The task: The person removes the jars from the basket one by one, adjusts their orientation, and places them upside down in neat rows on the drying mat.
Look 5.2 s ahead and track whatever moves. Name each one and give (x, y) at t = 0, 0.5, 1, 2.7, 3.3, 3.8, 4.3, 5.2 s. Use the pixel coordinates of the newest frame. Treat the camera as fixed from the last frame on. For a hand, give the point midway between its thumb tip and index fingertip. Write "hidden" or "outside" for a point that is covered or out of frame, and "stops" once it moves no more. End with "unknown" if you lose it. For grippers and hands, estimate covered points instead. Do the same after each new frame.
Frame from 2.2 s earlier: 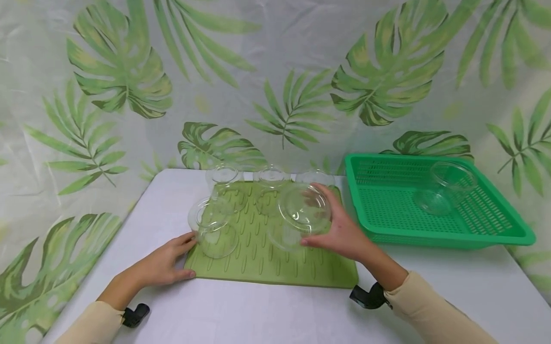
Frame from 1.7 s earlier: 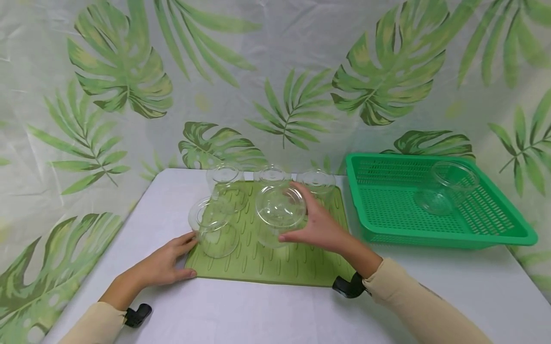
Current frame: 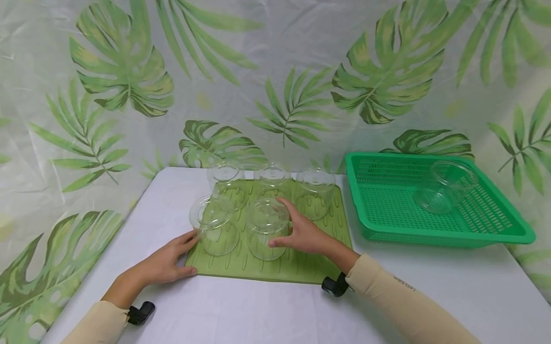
clear plastic jar: (445, 187) (445, 187) (445, 187) (445, 187) (442, 186) hidden hidden (434, 152)
right hand: (276, 218) (276, 220) (279, 220) (442, 169) (450, 171) unknown

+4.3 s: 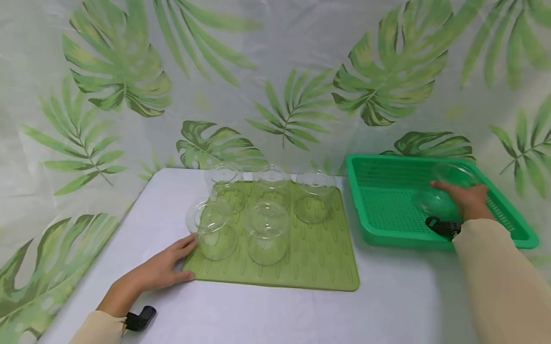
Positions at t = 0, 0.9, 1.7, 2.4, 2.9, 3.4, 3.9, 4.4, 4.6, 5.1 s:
clear plastic jar: hidden (438, 156) (433, 154) (408, 156) (377, 168) (356, 193) (345, 206) (341, 205) (337, 203) (332, 206)
left hand: (203, 256) (203, 258) (203, 257) (203, 258) (202, 258) (204, 260) (203, 258) (170, 220) (183, 199) (284, 207)

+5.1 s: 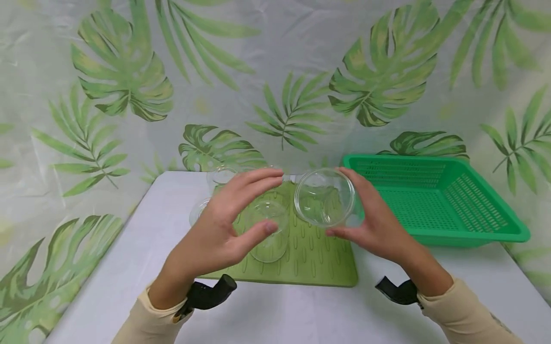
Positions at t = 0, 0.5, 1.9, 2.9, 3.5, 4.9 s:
clear plastic jar: (327, 200) (318, 207) (314, 221) (343, 203) (333, 205) (357, 203)
left hand: (283, 201) (311, 204) (308, 217) (315, 202) (299, 212) (190, 247)
right hand: (334, 201) (327, 214) (325, 220) (364, 203) (362, 201) (376, 203)

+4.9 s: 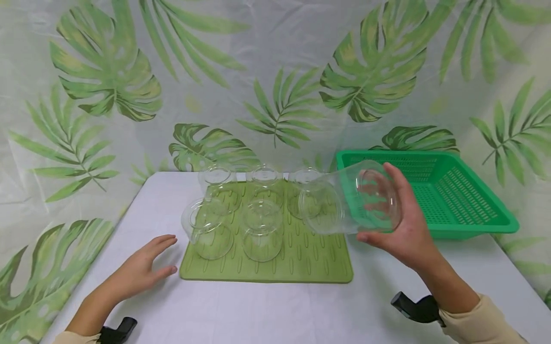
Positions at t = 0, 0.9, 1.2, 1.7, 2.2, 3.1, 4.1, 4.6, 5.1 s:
clear plastic jar: (350, 200) (341, 204) (341, 204) (331, 210) (322, 217) (313, 230) stops
left hand: (182, 249) (198, 259) (199, 262) (200, 261) (199, 260) (200, 262) (200, 263) (201, 262) (188, 254)
right hand: (369, 200) (355, 206) (354, 205) (343, 207) (332, 210) (322, 221) (320, 222) (318, 222) (332, 221)

